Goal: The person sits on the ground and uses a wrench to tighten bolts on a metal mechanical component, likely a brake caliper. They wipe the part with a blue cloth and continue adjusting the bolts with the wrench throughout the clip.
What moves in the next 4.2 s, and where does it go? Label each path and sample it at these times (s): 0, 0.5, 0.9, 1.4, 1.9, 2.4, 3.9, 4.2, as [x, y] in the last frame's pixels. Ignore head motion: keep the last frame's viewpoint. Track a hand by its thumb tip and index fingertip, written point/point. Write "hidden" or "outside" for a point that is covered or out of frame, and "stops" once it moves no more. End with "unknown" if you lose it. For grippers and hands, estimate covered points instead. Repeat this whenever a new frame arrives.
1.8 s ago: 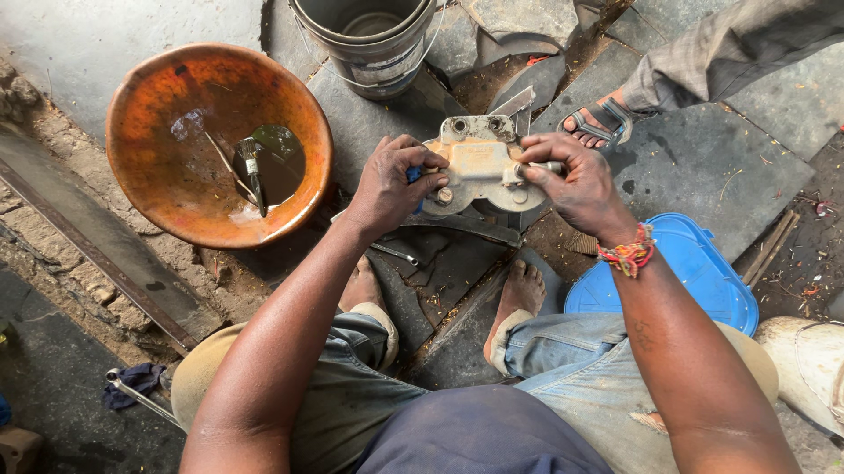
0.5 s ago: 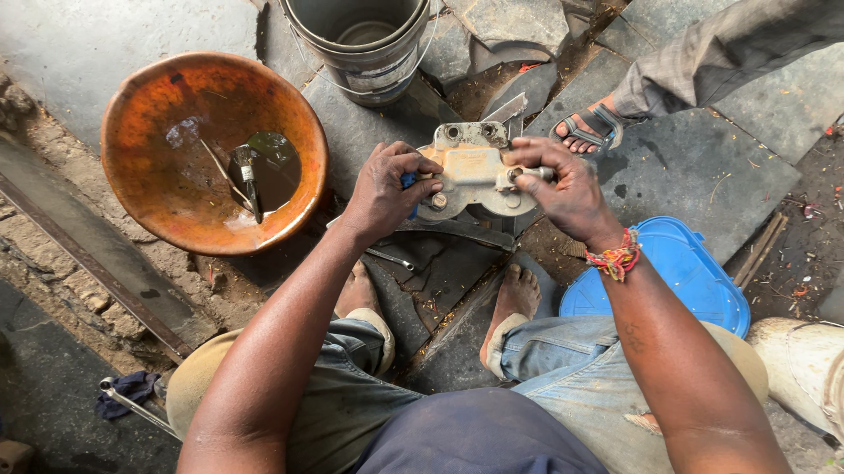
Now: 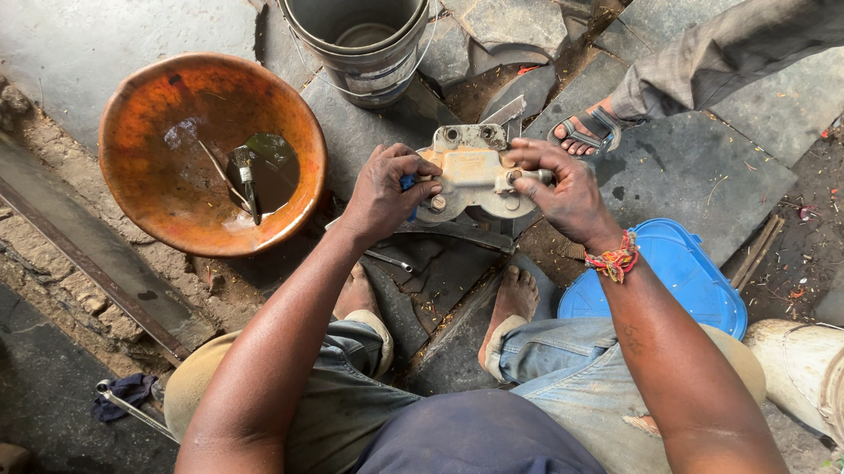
right hand: [518, 189]/[513, 166] [515, 190]/[513, 163] [512, 201]/[515, 163] [511, 205]/[513, 163] [508, 189]/[517, 164] [512, 190]/[521, 166] stops

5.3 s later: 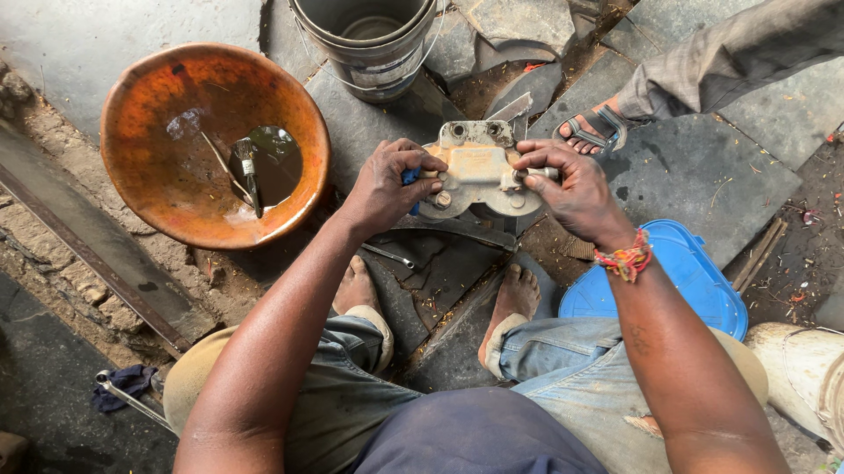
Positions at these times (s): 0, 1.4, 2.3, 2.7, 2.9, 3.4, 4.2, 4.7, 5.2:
grey metal caliper-like component: [476, 166] [479, 166] [476, 158] [477, 161] [483, 173] [453, 204] [498, 150] [514, 133] [504, 136]
silver ring wrench: [378, 252] [378, 252] hidden hidden hidden hidden [434, 273] [484, 283] [536, 184]
blue cloth: [410, 180] [409, 174] [431, 193] [436, 198] [438, 201] [436, 222] [489, 145] [470, 150] [462, 159]
left hand: [440, 189]/[443, 169] [441, 184]/[439, 161] [466, 208]/[435, 165] [461, 220]/[441, 161] [466, 219]/[441, 163] [462, 247]/[426, 182] [507, 170]/[477, 129] [494, 172]/[464, 108] [483, 177]/[462, 135]
right hand: [525, 183]/[525, 166] [524, 172]/[527, 151] [451, 182]/[457, 166] [453, 187]/[446, 174] [475, 231]/[478, 229] [391, 292]/[395, 287] [458, 280]/[452, 282] [528, 299]/[522, 309] [550, 187]/[542, 208]

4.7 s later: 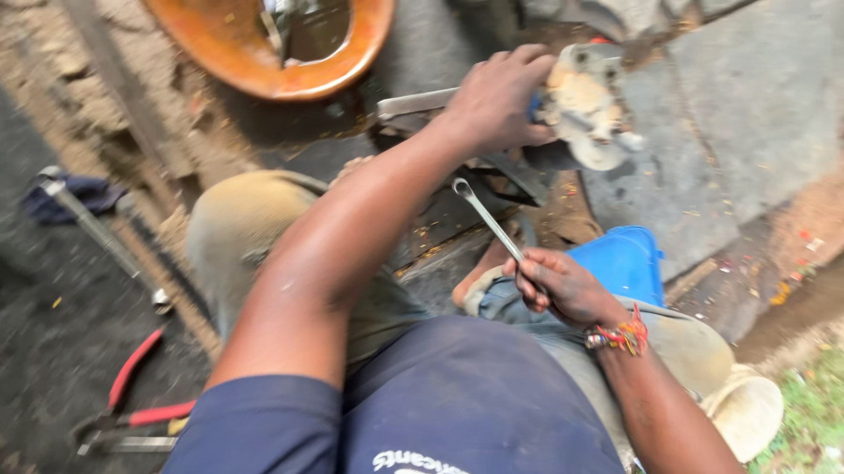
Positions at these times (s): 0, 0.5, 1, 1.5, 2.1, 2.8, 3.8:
grey metal caliper-like component: [587, 108] [580, 106] [585, 104] [577, 99] [575, 95] [573, 98] [565, 105]
silver ring wrench: [502, 237] [610, 162] [574, 169] [585, 152] [579, 151] [590, 146] [592, 150]
left hand: [547, 137]/[553, 61] [539, 137]/[540, 86] [534, 140]/[541, 90] [539, 139]/[538, 89] [551, 139]/[529, 66] stops
right hand: [523, 266]/[510, 273] [598, 172]/[578, 188] [570, 162]/[556, 197] [568, 150]/[581, 164] [566, 148]/[581, 160] [572, 148]/[588, 160] [575, 148]/[581, 138]

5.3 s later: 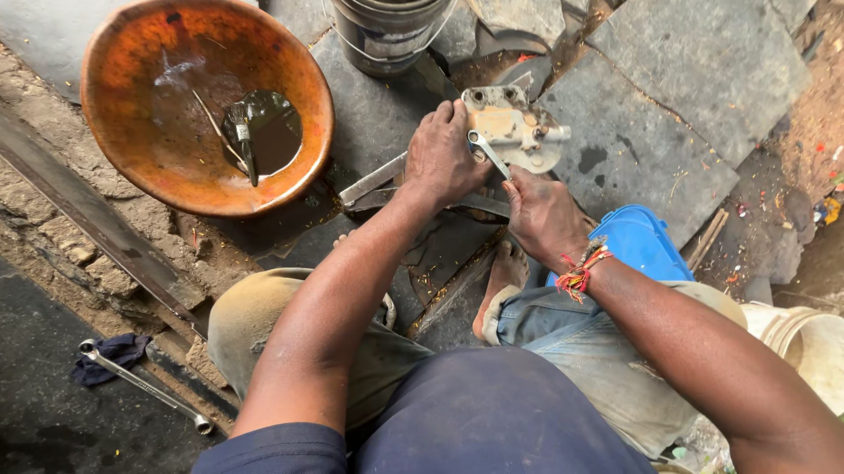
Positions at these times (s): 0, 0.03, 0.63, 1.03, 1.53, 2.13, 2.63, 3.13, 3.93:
silver ring wrench: [513, 183] [513, 184] [531, 145] [544, 161] [523, 183] [530, 160] [526, 162] [511, 207] [506, 202]
right hand: [505, 187]/[511, 187] [506, 187]/[511, 185] [522, 157]/[530, 149] [538, 167]/[532, 157] [518, 182]/[518, 203] [527, 162]/[527, 157] [520, 174]/[525, 178] [507, 191]/[501, 212] [503, 196]/[501, 214]

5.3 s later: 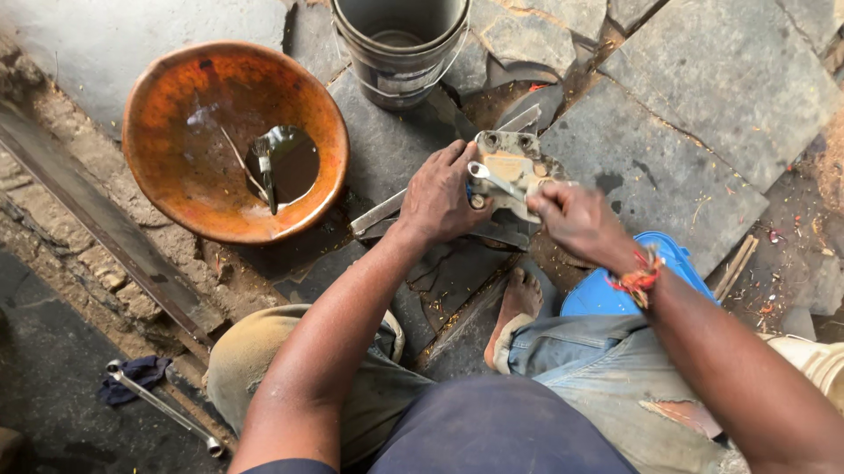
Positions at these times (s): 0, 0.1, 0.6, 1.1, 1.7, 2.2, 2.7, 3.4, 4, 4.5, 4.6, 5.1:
silver ring wrench: [529, 201] [524, 220] [530, 213] [535, 186] [511, 237] [536, 214] [531, 198] [533, 193] [532, 190] [519, 223] [529, 199] [516, 223]
blue cloth: [468, 190] [468, 190] [470, 189] [459, 194] [448, 200] stops
left hand: [489, 200]/[470, 140] [490, 197]/[469, 137] [488, 197]/[468, 136] [491, 204]/[468, 137] [469, 172]/[479, 165] [470, 166]/[475, 167] [474, 173]/[475, 167] stops
right hand: [531, 200]/[537, 211] [526, 216]/[528, 235] [528, 211]/[531, 231] [539, 190]/[547, 196] [510, 232]/[506, 247] [534, 214]/[528, 225] [528, 204]/[529, 211] [530, 197]/[536, 205] [529, 193]/[530, 198] [516, 209]/[510, 222] [527, 197]/[523, 204] [514, 209]/[510, 218]

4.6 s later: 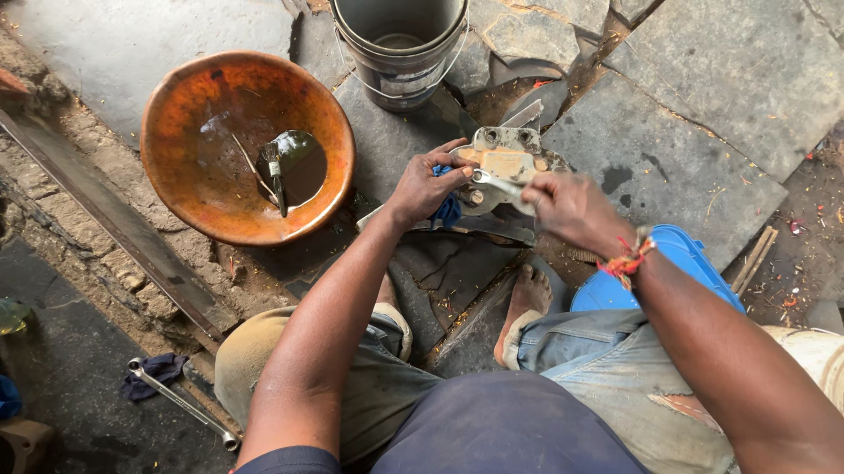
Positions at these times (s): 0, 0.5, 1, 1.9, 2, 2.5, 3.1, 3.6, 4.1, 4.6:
silver ring wrench: [530, 199] [517, 223] [515, 234] [522, 216] [513, 231] [520, 217] [517, 219] [533, 186] [512, 238] [532, 209]
right hand: [527, 197]/[524, 204] [515, 209]/[512, 219] [507, 213]/[506, 229] [513, 205]/[514, 216] [505, 214]/[504, 230] [512, 208]/[513, 223] [512, 211]/[508, 224] [519, 186]/[526, 193] [502, 215]/[500, 234] [525, 198]/[526, 214]

